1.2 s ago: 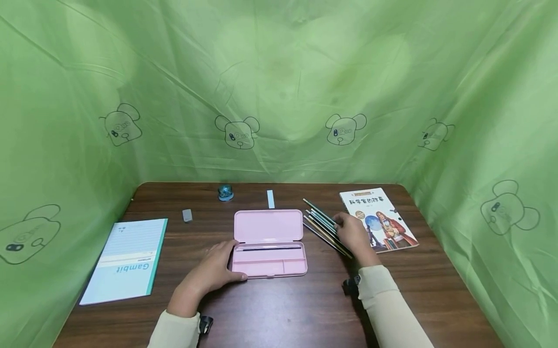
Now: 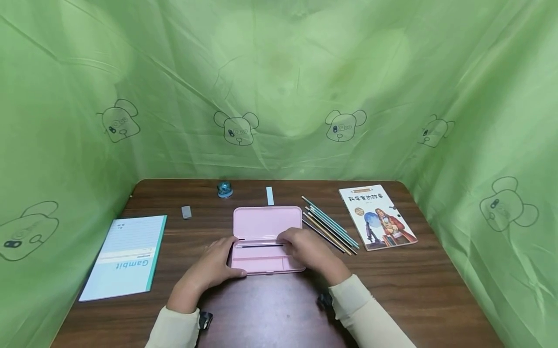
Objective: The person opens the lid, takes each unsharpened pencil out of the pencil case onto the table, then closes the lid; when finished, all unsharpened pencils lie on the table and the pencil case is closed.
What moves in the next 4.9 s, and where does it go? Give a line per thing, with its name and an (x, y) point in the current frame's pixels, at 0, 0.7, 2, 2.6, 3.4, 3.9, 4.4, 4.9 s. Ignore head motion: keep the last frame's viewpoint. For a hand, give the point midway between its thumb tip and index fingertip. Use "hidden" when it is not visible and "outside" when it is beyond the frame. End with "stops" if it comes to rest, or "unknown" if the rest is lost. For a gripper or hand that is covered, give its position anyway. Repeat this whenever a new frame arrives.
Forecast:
dark unsharpened pencil: (269, 246) (270, 246) (324, 214) (324, 227) (322, 228) (322, 229) (319, 230) hidden
right hand: (279, 246) (282, 249) (333, 222) (327, 230) (324, 231) (323, 230) (321, 229) (301, 215)

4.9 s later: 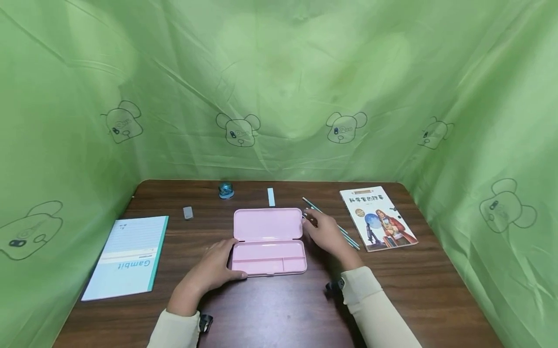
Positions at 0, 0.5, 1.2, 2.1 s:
left hand: (241, 259) (237, 260) (251, 245) (254, 252)
right hand: (302, 216) (296, 221) (280, 241) (276, 243)

